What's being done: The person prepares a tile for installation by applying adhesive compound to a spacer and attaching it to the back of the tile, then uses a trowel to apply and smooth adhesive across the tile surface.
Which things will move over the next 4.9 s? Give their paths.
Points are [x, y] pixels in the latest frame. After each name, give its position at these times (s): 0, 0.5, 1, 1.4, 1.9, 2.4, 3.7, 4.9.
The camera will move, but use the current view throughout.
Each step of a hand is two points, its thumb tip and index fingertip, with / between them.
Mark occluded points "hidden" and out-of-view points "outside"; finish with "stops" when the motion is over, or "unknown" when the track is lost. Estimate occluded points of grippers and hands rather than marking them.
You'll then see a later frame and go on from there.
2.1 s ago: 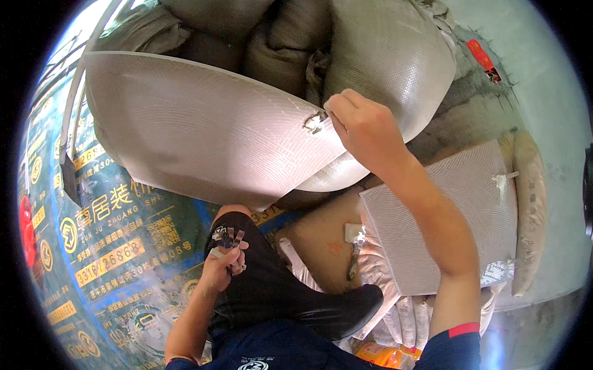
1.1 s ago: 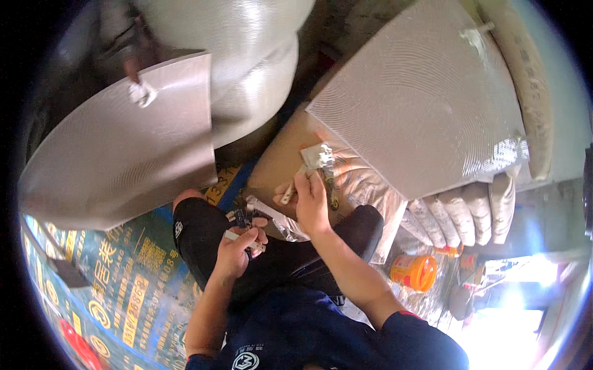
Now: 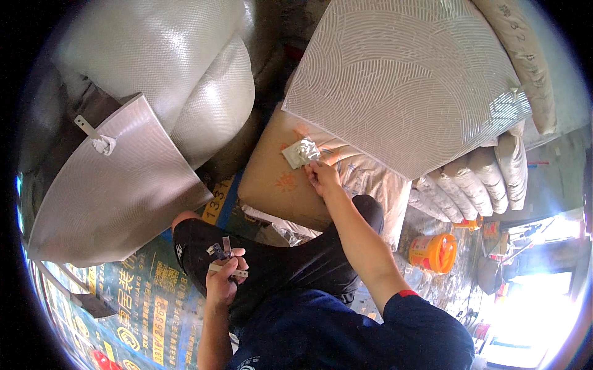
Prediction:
bunch of metal tile clips: [225, 259] hidden hidden hidden hidden [210, 250] [241, 239] [267, 154]
metal tile clip: [310, 165] [322, 158] [199, 153] [37, 250] [36, 240] [39, 237] hidden hidden
narrow putty knife with black and yellow handle: [313, 170] [313, 170] [313, 170] [313, 170] [313, 170] [313, 170] [317, 177] [324, 166]
left hand: [234, 261]/[240, 253] [234, 265]/[233, 253] [222, 257]/[224, 247] [215, 253]/[221, 246] [214, 252]/[221, 245] [216, 253]/[221, 244] [246, 241]/[252, 234] [275, 140]/[276, 154]
right hand: [310, 162]/[307, 163] [329, 155]/[326, 155] [203, 153]/[202, 164] unknown

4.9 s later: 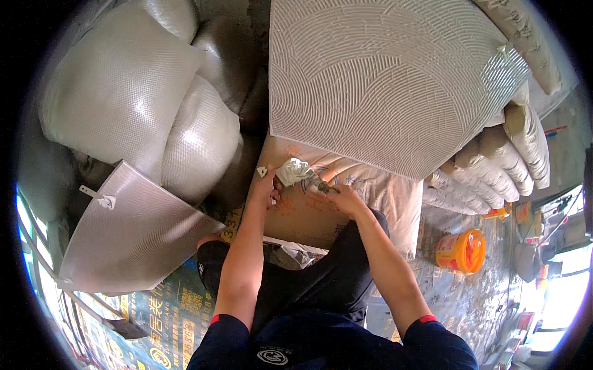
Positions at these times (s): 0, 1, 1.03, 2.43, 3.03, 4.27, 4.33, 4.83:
bunch of metal tile clips: [268, 179] [247, 145] [250, 144] [237, 160] [239, 165] [189, 227] [189, 227] [179, 235]
narrow putty knife with black and yellow handle: [321, 183] [319, 175] [316, 178] [315, 205] [310, 180] [377, 10] [381, 15] outside
wide scraper loaded with white adhesive: [292, 171] [292, 147] [296, 147] [292, 159] [297, 160] [222, 216] [223, 216] [214, 226]
left hand: [273, 164]/[277, 178] [262, 140]/[265, 152] [265, 139]/[269, 151] [256, 154]/[262, 153] [259, 156]/[265, 159] [201, 213]/[212, 219] [201, 216]/[212, 221] [187, 225]/[200, 227]
right hand: [327, 194]/[330, 196] [323, 200]/[335, 174] [318, 202]/[331, 175] [327, 217]/[309, 223] [308, 211]/[319, 185] [383, 39]/[392, 13] [382, 47]/[395, 22] [321, 22]/[349, 8]

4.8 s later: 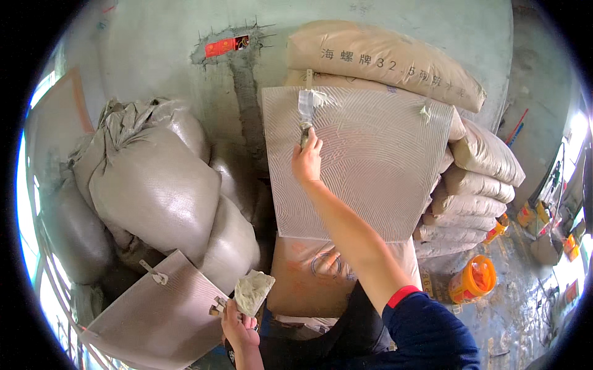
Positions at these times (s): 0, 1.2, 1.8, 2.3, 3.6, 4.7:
bunch of metal tile clips: [220, 308] [226, 298] [234, 293] [242, 290] [239, 264] [244, 278]
narrow putty knife with black and yellow handle: [306, 123] [426, 137] [411, 154] [409, 151] [333, 268] [421, 140]
wide scraper loaded with white adhesive: [253, 290] [258, 287] [267, 283] [275, 279] [283, 257] [279, 273]
left hand: [226, 301]/[236, 303] [233, 293]/[240, 294] [240, 291]/[249, 290] [250, 288]/[257, 285] [255, 257]/[259, 269] [253, 274]/[257, 277]
right hand: [297, 144]/[313, 128] [425, 158]/[438, 140] [402, 175]/[418, 162] [400, 172]/[417, 158] [358, 275]/[347, 284] [416, 159]/[429, 149]

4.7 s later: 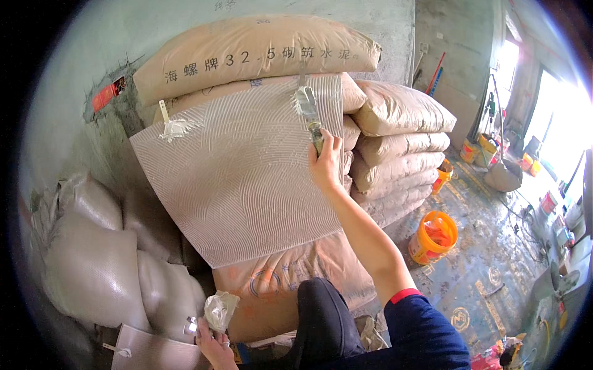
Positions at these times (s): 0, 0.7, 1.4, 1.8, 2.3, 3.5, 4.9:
bunch of metal tile clips: [193, 327] [190, 333] [195, 329] [190, 336] [190, 341] outside outside
narrow putty knife with black and yellow handle: [313, 123] [321, 118] [300, 136] [328, 120] [314, 141] [161, 344] [180, 357]
wide scraper loaded with white adhesive: [221, 310] [217, 315] [222, 313] [215, 317] [215, 323] outside outside
left hand: [198, 320]/[204, 321] [199, 329]/[204, 326] [203, 326]/[207, 321] [210, 336]/[196, 326] [194, 335]/[201, 335] outside outside
right hand: [314, 146]/[326, 130] [324, 139]/[333, 124] [294, 159]/[307, 148] [328, 141]/[340, 131] [315, 162]/[326, 152] [181, 341]/[166, 335] [192, 368]/[189, 356]

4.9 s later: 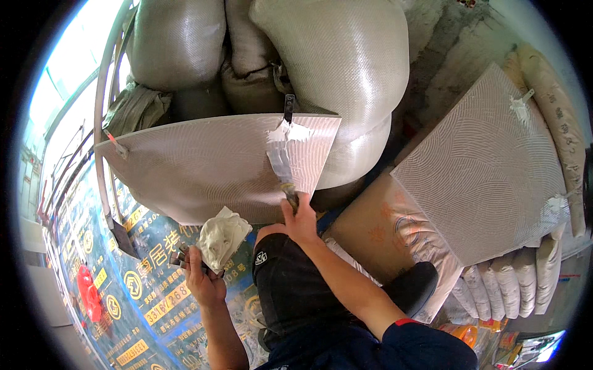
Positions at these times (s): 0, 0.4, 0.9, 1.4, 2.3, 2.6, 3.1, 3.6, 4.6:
bunch of metal tile clips: [183, 259] [186, 256] [177, 262] [163, 293] [163, 289] [163, 286] [163, 283] [164, 287] [165, 294]
narrow putty knife with black and yellow handle: [287, 184] [307, 178] [311, 195] [155, 160] [141, 152] [153, 151] [163, 149] [176, 156] [111, 145]
wide scraper loaded with white adhesive: [223, 238] [226, 235] [216, 238] [183, 264] [183, 261] [184, 258] [184, 256] [183, 259] [183, 267]
left hand: [190, 248]/[195, 246] [193, 246]/[198, 243] [187, 252]/[190, 252] [166, 282]/[173, 281] [165, 278]/[172, 278] [166, 276]/[172, 276] [166, 274]/[173, 274] [166, 276]/[172, 276] [168, 284]/[173, 288]
right hand: [284, 202]/[296, 193] [303, 198]/[316, 187] [309, 214]/[321, 201] [173, 165]/[164, 152] [158, 166]/[157, 153] [168, 163]/[169, 148] [180, 162]/[182, 145] [196, 165]/[193, 144] [112, 134]/[111, 116]

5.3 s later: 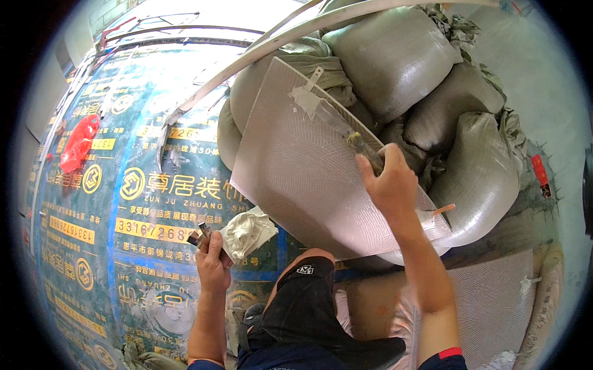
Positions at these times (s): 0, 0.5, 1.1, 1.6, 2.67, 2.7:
bunch of metal tile clips: [201, 237] [193, 238] [180, 226] [210, 221] hidden hidden
narrow putty knife with black and yellow handle: [352, 138] [316, 127] [324, 145] [321, 257] hidden hidden
wide scraper loaded with white adhesive: [248, 233] [240, 232] [234, 217] [298, 208] hidden hidden
left hand: [214, 231]/[218, 240] [207, 232]/[211, 239] [195, 223]/[199, 220] [241, 211]/[248, 213] unknown
right hand: [365, 157]/[383, 153] [320, 151]/[334, 147] [323, 177]/[336, 171] [339, 281]/[328, 275] unknown

